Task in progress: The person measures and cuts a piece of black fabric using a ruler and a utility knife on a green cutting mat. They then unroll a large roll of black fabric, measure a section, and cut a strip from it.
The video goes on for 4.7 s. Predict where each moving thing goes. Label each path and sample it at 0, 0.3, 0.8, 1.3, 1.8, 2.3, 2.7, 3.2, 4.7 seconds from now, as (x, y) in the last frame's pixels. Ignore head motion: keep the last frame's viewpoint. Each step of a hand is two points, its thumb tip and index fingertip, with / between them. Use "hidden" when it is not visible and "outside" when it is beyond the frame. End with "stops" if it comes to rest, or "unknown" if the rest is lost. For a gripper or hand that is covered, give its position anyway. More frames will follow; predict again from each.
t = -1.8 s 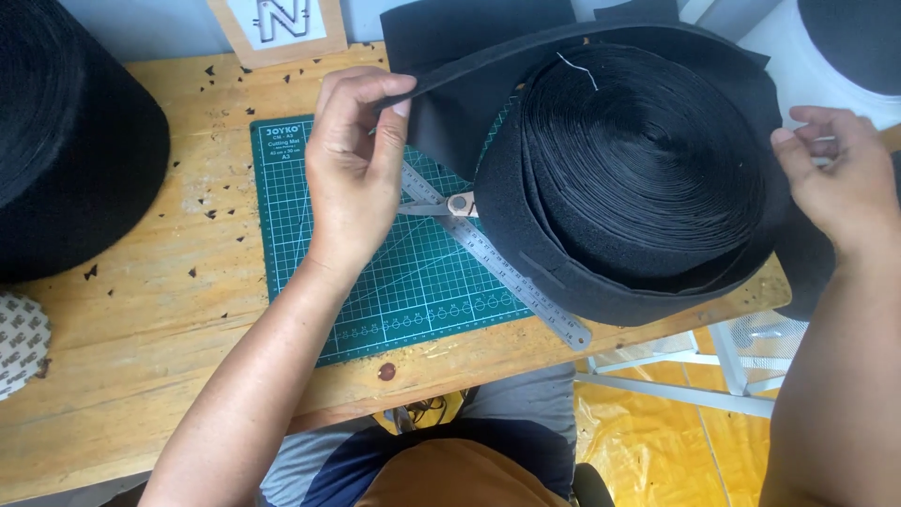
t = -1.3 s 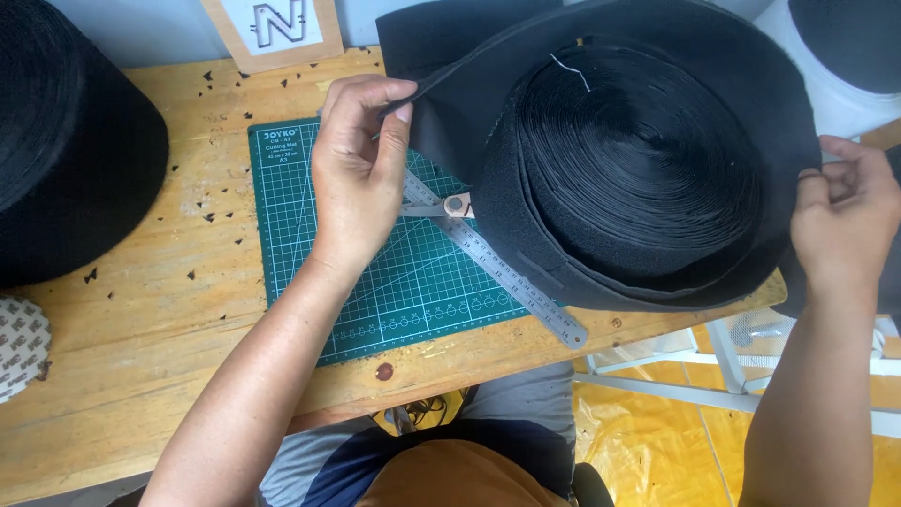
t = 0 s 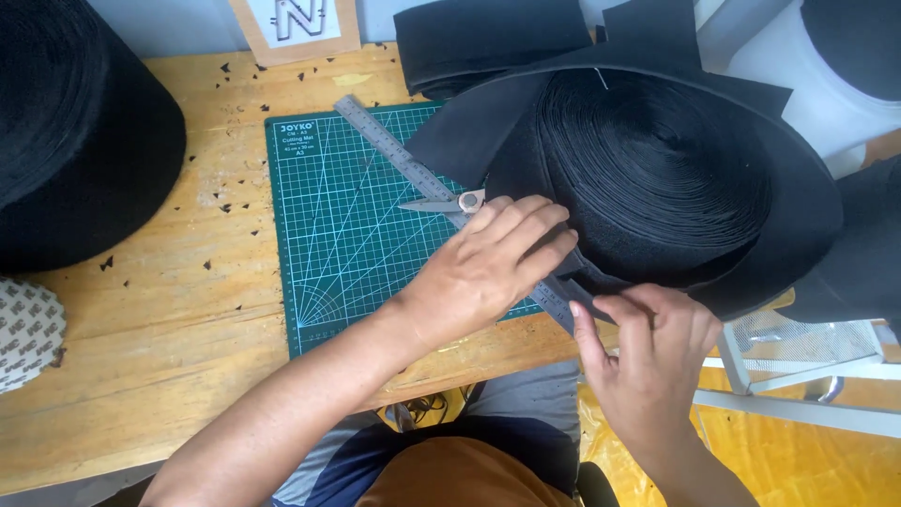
left hand: (537, 251)/(569, 234) (532, 256)/(553, 257) (543, 280)/(559, 262) (540, 274)/(550, 279) (546, 271)/(555, 285) (542, 263)/(553, 281) (546, 262)/(547, 279) (558, 297)/(545, 293) (538, 288)/(534, 286)
right hand: (576, 305)/(600, 301) (565, 309)/(590, 293) (577, 304)/(580, 296) (574, 293)/(583, 289) (582, 289)/(590, 284) (582, 279)/(589, 276) (579, 280)/(586, 275) (579, 278)/(588, 276) (579, 302)/(580, 294)

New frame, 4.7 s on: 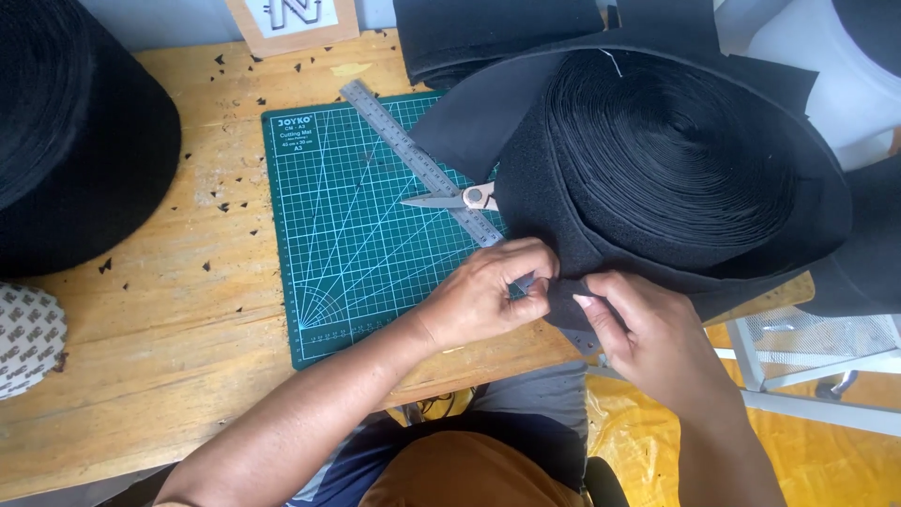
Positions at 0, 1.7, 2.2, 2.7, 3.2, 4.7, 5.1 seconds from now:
long black fabric strip: (800, 135) (879, 164) outside outside (605, 160) (389, 142) (108, 101)
left hand: (546, 290)/(541, 289) (570, 325)/(565, 311) (554, 321)/(567, 312) (563, 272)/(582, 257) (565, 135)/(590, 118) (324, 118)/(344, 101) outside/(37, 36)

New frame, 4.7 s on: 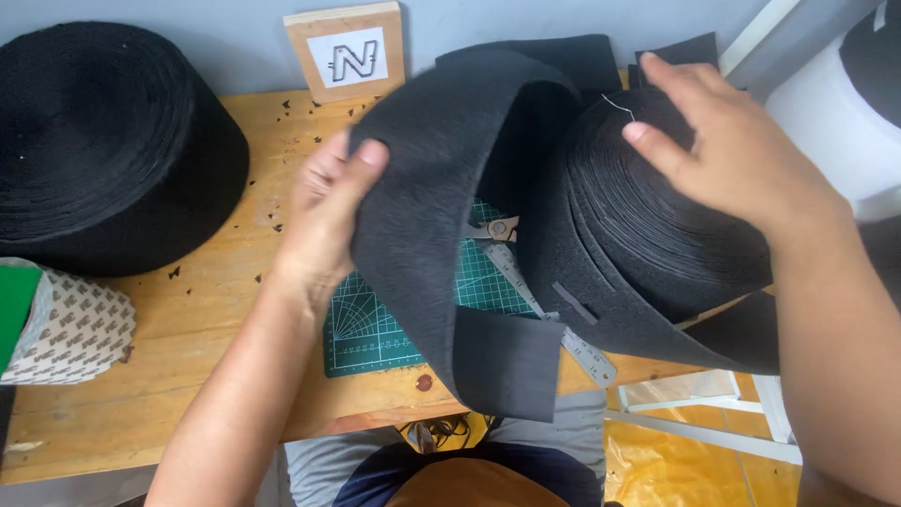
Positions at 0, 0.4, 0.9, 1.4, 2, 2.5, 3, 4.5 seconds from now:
large black fabric roll: (655, 225) (655, 225) (655, 225) (655, 225) (655, 225) (655, 225) (655, 225) (668, 209)
long black fabric strip: (429, 176) (220, 137) (272, 231) (247, 261) (238, 202) (271, 243) stops
left hand: (378, 155)/(394, 141) (146, 142)/(180, 90) (208, 202)/(224, 205) (221, 297)/(170, 276) (323, 275)/(304, 231) (495, 317)/(514, 262) (571, 334)/(547, 243) (497, 199)/(495, 193)
right hand: (638, 131)/(648, 60) (603, 232)/(617, 136) (383, 402)/(391, 316) (438, 364)/(435, 326) (764, 376)/(765, 352) (802, 318)/(803, 284) (657, 319)/(691, 306) (810, 258)/(832, 221)

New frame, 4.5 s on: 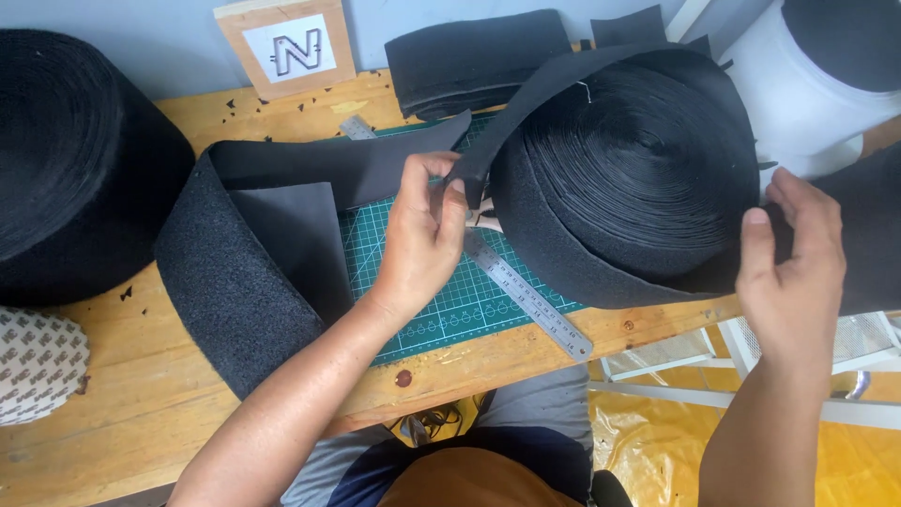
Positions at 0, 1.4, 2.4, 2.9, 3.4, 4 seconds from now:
large black fabric roll: (626, 180) (636, 176) (649, 158) (496, 122) (134, 139) outside
left hand: (457, 185)/(455, 179) (528, 304)/(519, 273) (558, 234)/(521, 165) (386, 223)/(322, 139) outside outside
right hand: (764, 216)/(782, 178) (735, 253)/(753, 200) (746, 230)/(745, 210) (598, 170)/(578, 110) (256, 82)/(246, 26) (74, 70)/(58, 34)

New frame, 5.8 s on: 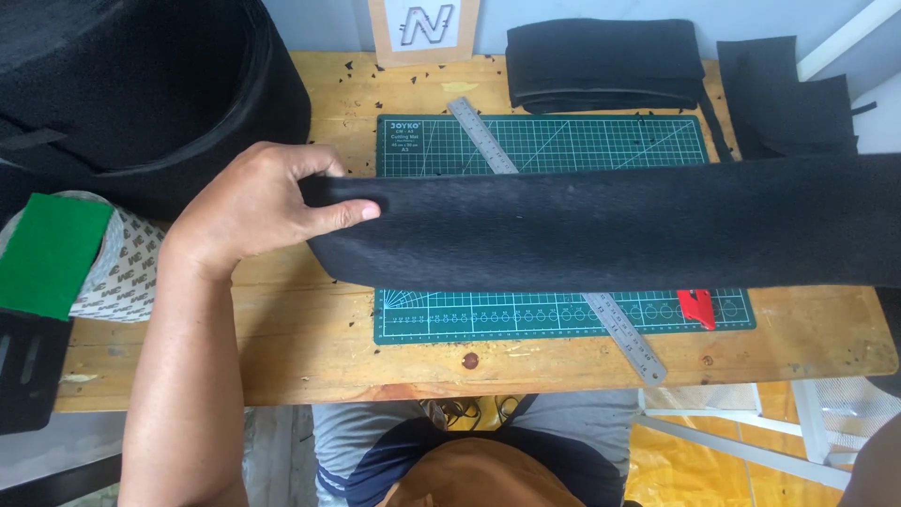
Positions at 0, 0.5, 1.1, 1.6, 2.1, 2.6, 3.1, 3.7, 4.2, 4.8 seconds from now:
long black fabric strip: (591, 228) (578, 253) (583, 267) (580, 274) (587, 268) (577, 264) (586, 263) (587, 257) (589, 255) (594, 234)
scissors with beige handles: (572, 216) (572, 216) (572, 216) (555, 210) (667, 144) (648, 180) stops
steel ruler: (594, 300) (594, 300) (594, 300) (594, 300) (594, 300) (594, 300) (594, 300) (594, 300) (567, 269) hidden
red utility knife: (695, 303) (695, 303) (695, 303) (695, 303) (695, 303) (695, 303) (693, 309) (743, 311) stops
left hand: (372, 213)/(334, 210) (386, 223)/(359, 226) (400, 244)/(371, 241) (398, 245)/(370, 246) (410, 249)/(375, 240) (411, 241)/(377, 232) (414, 241)/(380, 232) (419, 238)/(384, 228) (424, 235)/(391, 226) (431, 224)/(404, 220)

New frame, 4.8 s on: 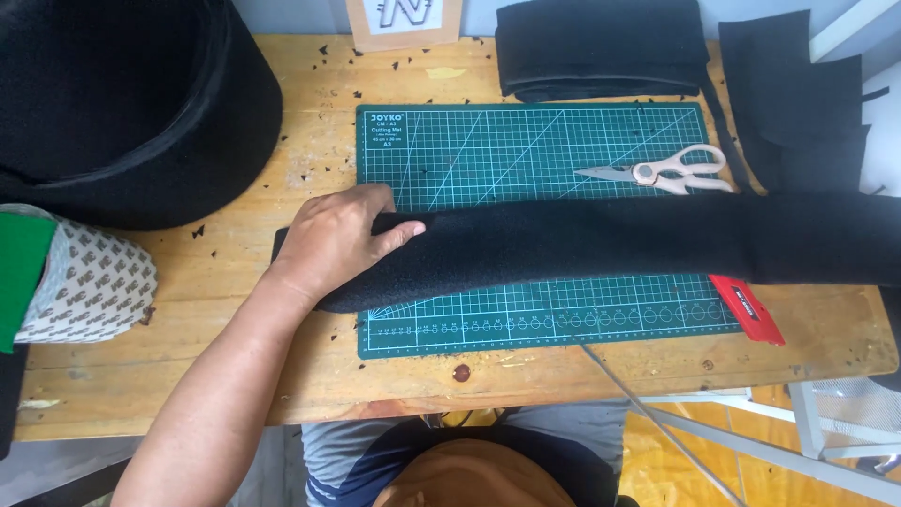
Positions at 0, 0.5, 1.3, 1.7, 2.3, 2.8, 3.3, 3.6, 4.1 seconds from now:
long black fabric strip: (591, 237) (602, 261) (597, 263) (598, 265) (595, 260) (606, 265) (582, 264) (582, 269) (575, 269)
left hand: (416, 229)/(387, 225) (440, 244)/(410, 234) (398, 250)/(375, 217) (400, 246)/(374, 222) (376, 248)/(357, 216) (453, 387)/(442, 303) (426, 377)/(402, 298) (416, 374)/(384, 293) (434, 388)/(411, 307)

